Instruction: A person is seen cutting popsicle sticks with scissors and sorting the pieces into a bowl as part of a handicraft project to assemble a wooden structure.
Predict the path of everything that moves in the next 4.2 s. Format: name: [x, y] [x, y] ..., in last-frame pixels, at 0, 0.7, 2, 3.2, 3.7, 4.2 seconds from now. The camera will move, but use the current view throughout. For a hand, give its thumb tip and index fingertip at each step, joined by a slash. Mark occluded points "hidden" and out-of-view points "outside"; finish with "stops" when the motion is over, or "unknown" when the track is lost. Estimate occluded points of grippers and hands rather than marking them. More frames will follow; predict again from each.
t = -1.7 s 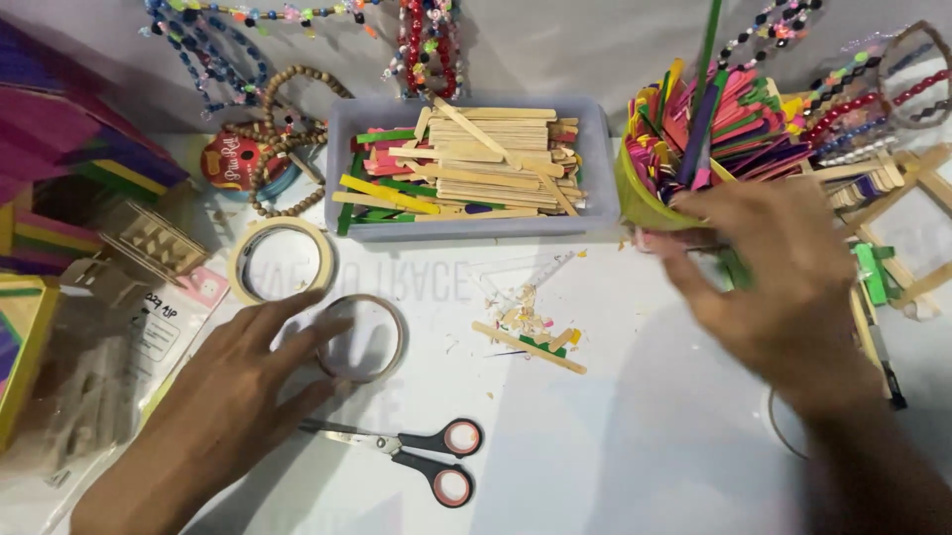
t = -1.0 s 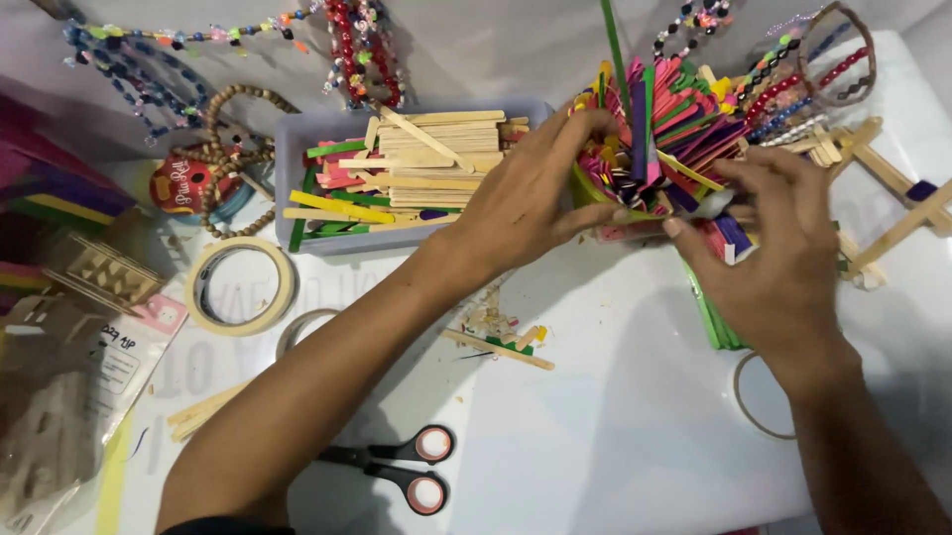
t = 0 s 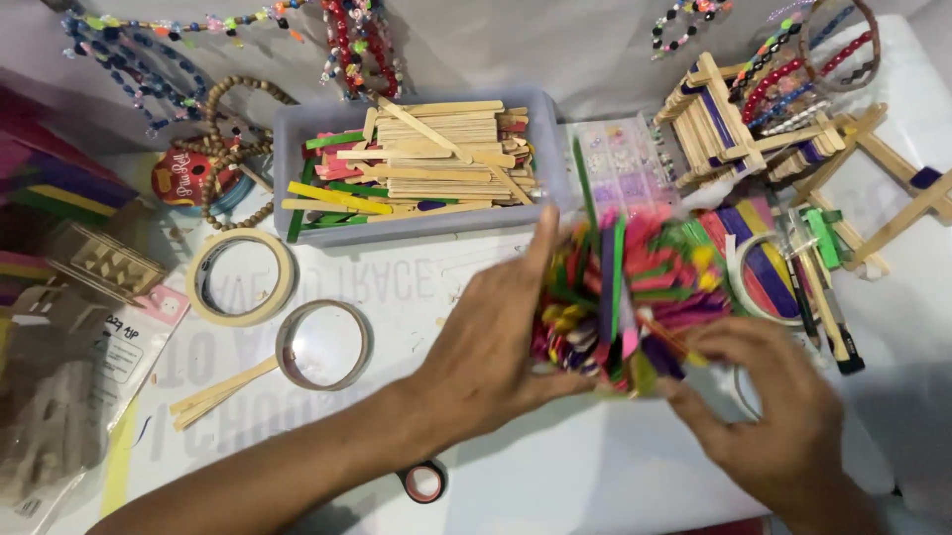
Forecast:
lime green plastic bowl: [613, 345] [603, 350] [636, 346] [644, 343] stops
bunch of colored popsicle sticks: [632, 290] [627, 312] [653, 299] [666, 287] stops
green popsicle stick: [585, 186] [569, 183] [689, 323] [656, 331] [656, 331] [652, 322]
left hand: [607, 388]/[540, 214] [600, 389]/[543, 183] [641, 424]/[656, 210] [653, 278]/[692, 196] [658, 288]/[624, 286] [647, 269]/[657, 224]
right hand: [662, 389]/[695, 350] [564, 216]/[554, 98] [707, 382]/[703, 355] [690, 384]/[707, 387] [712, 412]/[716, 404] [689, 452]/[891, 288]

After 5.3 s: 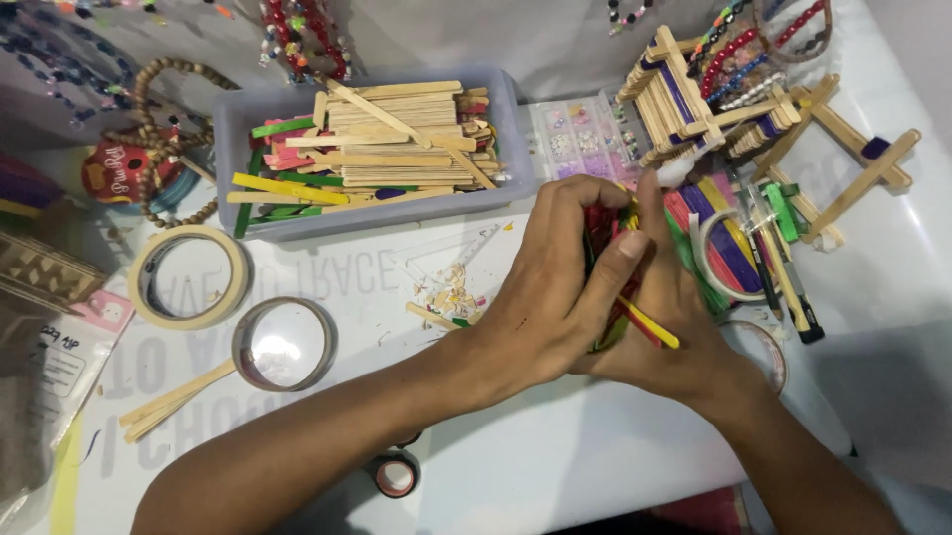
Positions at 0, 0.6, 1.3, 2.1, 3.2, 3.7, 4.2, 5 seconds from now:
bunch of colored popsicle sticks: [610, 245] [615, 256] [606, 250] [620, 248] [629, 247] [626, 260] [603, 255] [639, 274]
red popsicle stick: hidden hidden hidden [658, 286] [665, 279] hidden hidden [706, 281]
left hand: [629, 237]/[619, 207] [588, 210]/[601, 152] [580, 218]/[588, 174] [601, 318]/[618, 216] [642, 314]/[635, 196] [675, 286]/[642, 196] [623, 259]/[603, 214] [433, 170]/[467, 119]
right hand: [554, 333]/[659, 192] [658, 269]/[636, 239] [581, 318]/[617, 254] [727, 333]/[720, 313] [588, 366]/[739, 186] [573, 308]/[650, 169] [583, 298]/[593, 177] [581, 315]/[618, 249]

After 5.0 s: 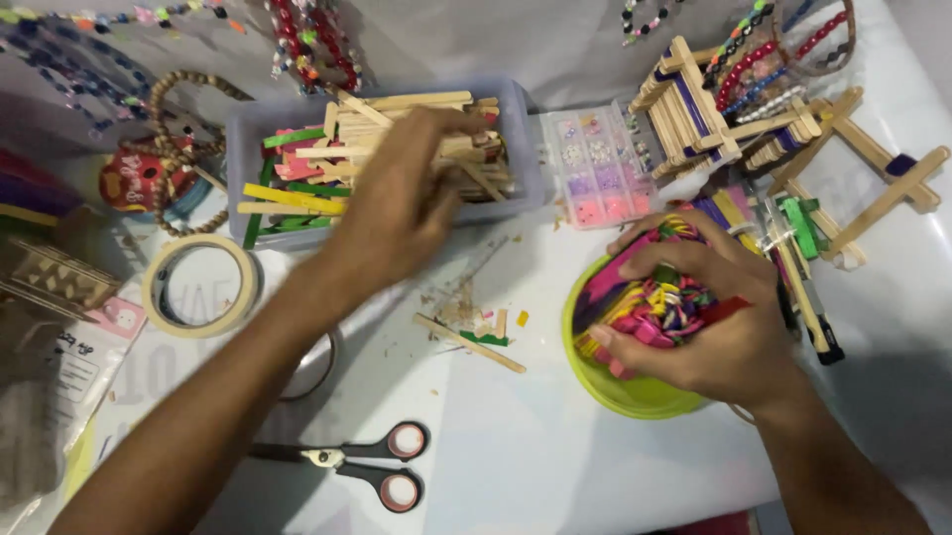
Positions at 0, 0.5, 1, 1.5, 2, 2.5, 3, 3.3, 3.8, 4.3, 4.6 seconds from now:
bunch of colored popsicle sticks: [652, 294] [648, 297] [650, 299] [651, 299] [656, 298] [649, 299] [654, 299] [672, 309] [759, 284] [390, 119] [328, 176]
bunch of plain wooden popsicle sticks: [409, 137] [430, 140] [428, 149] [436, 157] [429, 129] [440, 165] [455, 150] [429, 98] [203, 82] [13, 123] outside
single plain popsicle stick: hidden hidden hidden hidden hidden hidden hidden hidden [318, 238] [301, 287] [301, 287]
red popsicle stick: [721, 311] [718, 312] [725, 314] [726, 310] [743, 311] [734, 313] [740, 314] [791, 328] hidden hidden hidden
left hand: [442, 185]/[478, 135] [437, 196]/[416, 124] [470, 195]/[428, 122] [455, 193]/[448, 137] [444, 164]/[421, 110] [474, 210]/[462, 148] [472, 192]/[459, 146] [463, 153]/[452, 69] [284, 21]/[254, 45] outside outside
right hand: [591, 333]/[629, 268] [592, 337]/[629, 285] [595, 339]/[635, 284] [597, 340]/[633, 277] [615, 339]/[656, 272] [604, 340]/[641, 274] [609, 337]/[648, 274] [644, 355]/[689, 280] [772, 316]/[836, 214] [384, 185]/[350, 105] [331, 223]/[305, 160]

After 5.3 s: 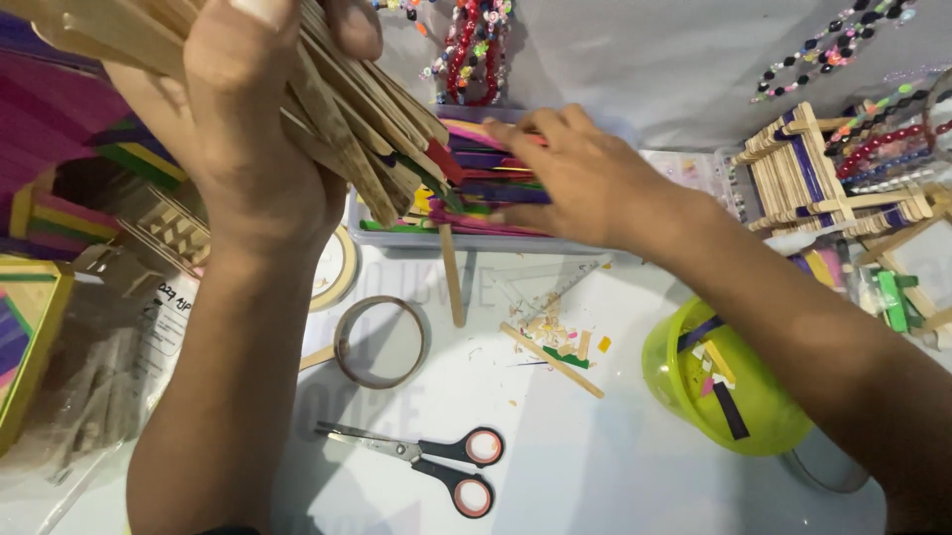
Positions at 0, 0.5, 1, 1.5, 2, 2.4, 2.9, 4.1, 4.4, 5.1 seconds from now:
bunch of plain wooden popsicle sticks: [312, 89] [307, 90] [325, 87] [342, 83] [626, 56] [660, 85] [622, 130] [657, 128] stops
single plain popsicle stick: [452, 276] [452, 276] [452, 276] [452, 276] [452, 276] [452, 276] [452, 276] [451, 291] [464, 278] [614, 180]
red popsicle stick: hidden hidden hidden hidden [420, 200] [420, 200] hidden [460, 210] [455, 191] hidden
left hand: outside/[274, 18] outside outside/[302, 6] [353, 0]/[384, 36] [633, 92]/[613, 30] [661, 84]/[639, 35] [616, 82]/[555, 72] [443, 273]/[440, 236] [423, 220]/[413, 215] [470, 174]/[470, 170]
right hand: [487, 218]/[487, 125] [542, 184]/[571, 85] [484, 205]/[490, 126] [478, 211]/[493, 119] [642, 201]/[628, 151] [622, 213]/[645, 179] [623, 150]/[634, 69] [466, 349]/[438, 294] [527, 329]/[488, 333] [614, 164]/[608, 120]

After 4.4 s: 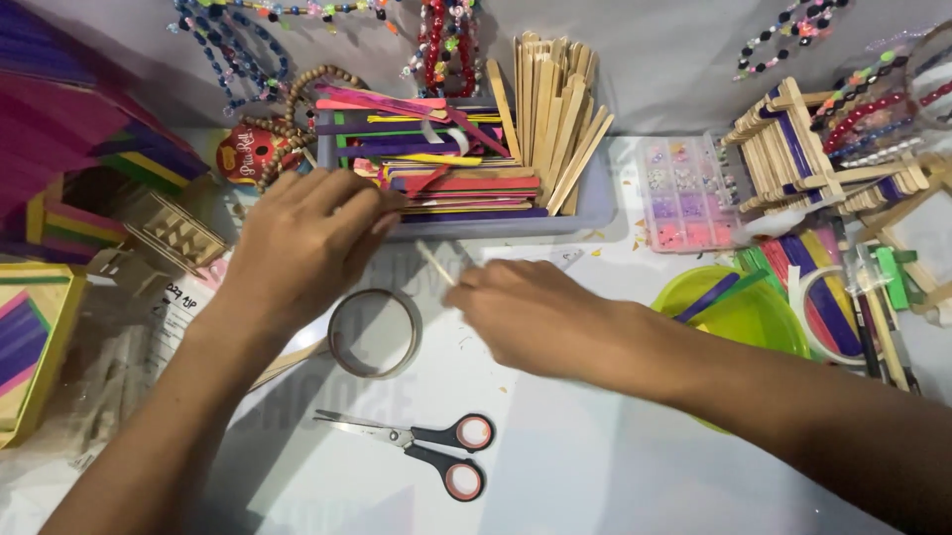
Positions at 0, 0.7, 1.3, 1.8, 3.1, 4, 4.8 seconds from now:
lime green plastic bowl: [729, 320] [729, 320] [729, 320] [729, 320] [657, 413] [614, 409] [599, 403]
single plain popsicle stick: [437, 266] [578, 163] hidden hidden hidden hidden hidden
curled white paper strip: [445, 137] [445, 137] [434, 139] [729, 82] [704, 283] stops
purple popsicle stick: [707, 297] [707, 297] [707, 297] [707, 297] [477, 119] hidden hidden
left hand: [397, 212]/[387, 208] [442, 166]/[442, 162] [432, 193]/[416, 160] [439, 173]/[429, 146] [569, 438]/[559, 399] [545, 440]/[536, 399] [533, 432]/[524, 395]
right hand: [507, 315]/[471, 321] [581, 149]/[574, 105] [425, 143]/[421, 153] [737, 95]/[756, 68] [528, 137]/[522, 103] [423, 88]/[391, 79] [495, 131]/[475, 137]

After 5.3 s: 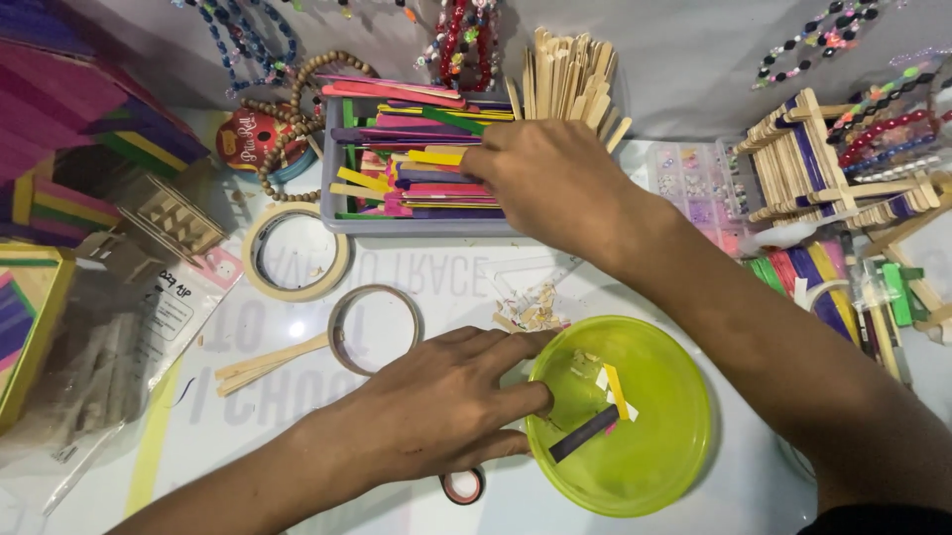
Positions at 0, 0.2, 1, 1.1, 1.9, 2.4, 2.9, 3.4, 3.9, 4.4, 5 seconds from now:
lime green plastic bowl: [617, 415] [616, 415] [617, 411] [618, 414] [628, 428] [550, 462] [460, 258] [477, 318] [447, 315] [434, 305] [437, 306]
clear plastic triangle ruler: [533, 278] [533, 278] [533, 278] [533, 278] [533, 278] [533, 278] [580, 295] [624, 294] [601, 323] stops
left hand: [541, 442]/[531, 401] [541, 444]/[527, 402] [538, 441]/[533, 397] [543, 438]/[532, 399] [543, 452]/[545, 410] [467, 531]/[471, 475] [406, 359]/[360, 292] [443, 409]/[399, 340] [372, 334]/[396, 231] [359, 325]/[382, 235] [365, 331]/[375, 235]
right hand: [508, 171]/[473, 169] [483, 168]/[473, 153] [526, 196]/[536, 190] [517, 193]/[525, 186] [506, 211]/[483, 203] [558, 276]/[549, 219] [592, 313]/[579, 294] [675, 319]/[674, 312] [644, 264]/[624, 218] [599, 290]/[590, 239] [615, 353]/[611, 297]

